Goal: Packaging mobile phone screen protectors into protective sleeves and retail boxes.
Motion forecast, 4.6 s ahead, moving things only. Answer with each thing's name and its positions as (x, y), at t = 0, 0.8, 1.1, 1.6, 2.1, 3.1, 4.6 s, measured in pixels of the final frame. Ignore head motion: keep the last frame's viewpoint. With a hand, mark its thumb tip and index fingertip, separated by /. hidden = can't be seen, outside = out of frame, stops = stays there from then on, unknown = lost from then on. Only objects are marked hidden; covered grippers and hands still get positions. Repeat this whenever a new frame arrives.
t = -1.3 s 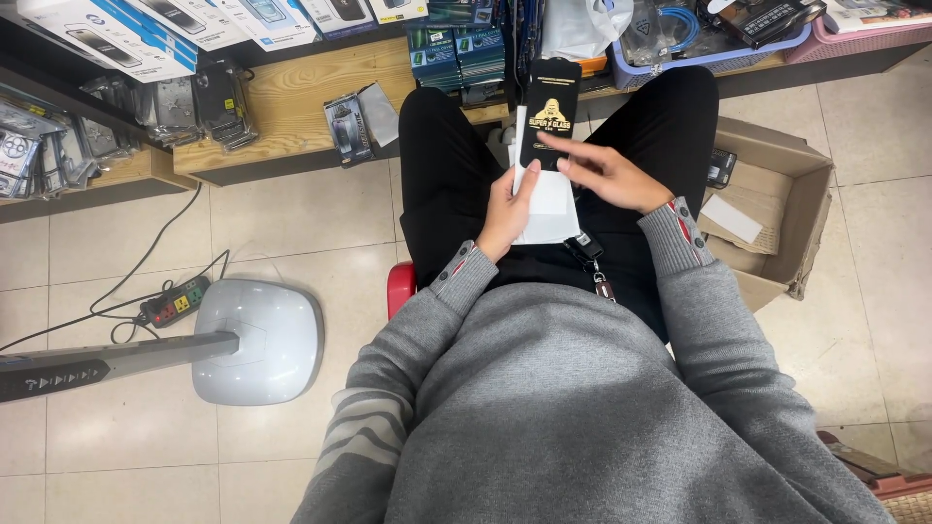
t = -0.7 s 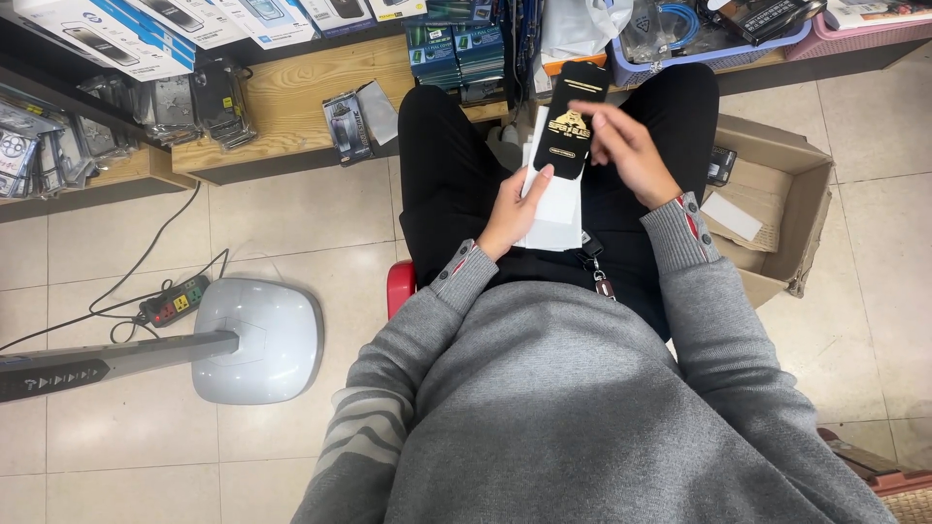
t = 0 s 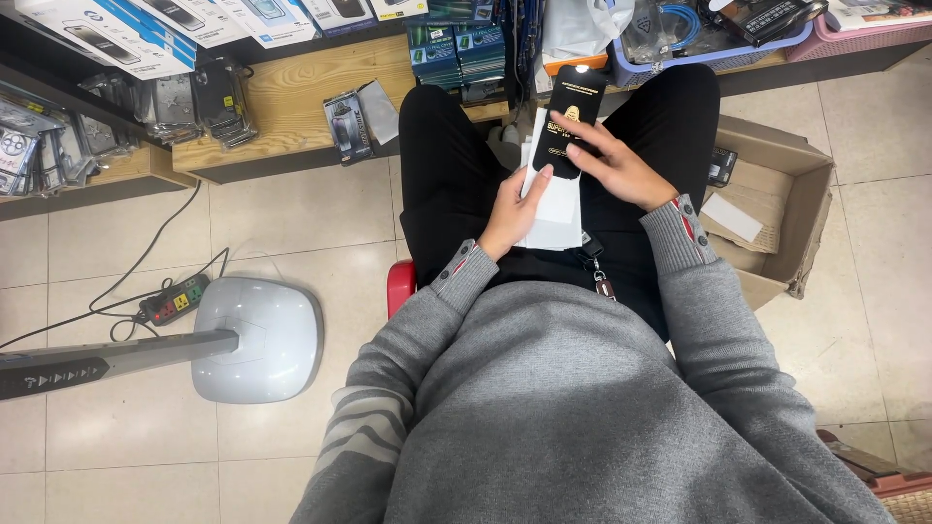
black screen protector with gold print: (569, 122) (587, 133) (587, 134) (561, 119) (570, 122) (537, 110) (567, 119)
stack of white protective sleeves: (552, 194) (558, 200) (558, 202) (547, 190) (551, 193) (537, 180) (550, 195)
left hand: (556, 168)/(560, 191) (567, 176)/(570, 191) (559, 180)/(569, 180) (544, 161)/(551, 179) (553, 162)/(557, 183) (528, 151)/(539, 169) (552, 166)/(559, 178)
right hand: (564, 148)/(549, 115) (603, 109)/(579, 95) (607, 103)/(599, 67) (563, 154)/(538, 143) (617, 101)/(571, 116) (565, 156)/(541, 150) (553, 166)/(532, 154)

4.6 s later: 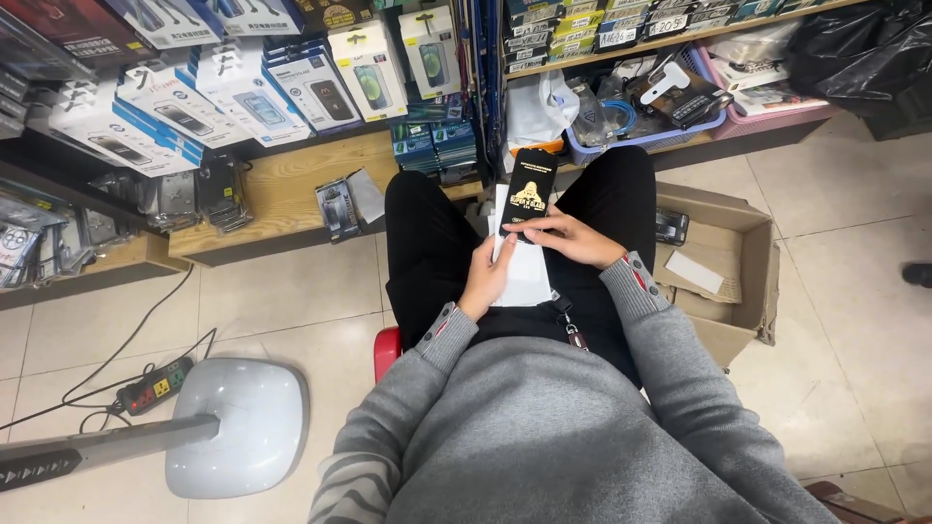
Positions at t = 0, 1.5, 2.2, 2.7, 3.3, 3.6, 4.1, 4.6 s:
black screen protector with gold print: (527, 195) (545, 199) (534, 224) (580, 172) (561, 182) (544, 203) (536, 210) (524, 213)
left hand: (519, 234)/(526, 244) (529, 239)/(533, 255) (519, 234)/(528, 232) (525, 243)/(535, 252) (521, 241)/(518, 267) (526, 244)/(532, 240) (525, 238)/(530, 233) (514, 236)/(526, 233)
right hand: (519, 233)/(501, 225) (564, 184)/(590, 137) (526, 219)/(526, 207) (584, 172)/(588, 159) (565, 182)/(568, 174) (537, 199)/(540, 188) (537, 208)/(543, 164) (536, 217)/(525, 199)

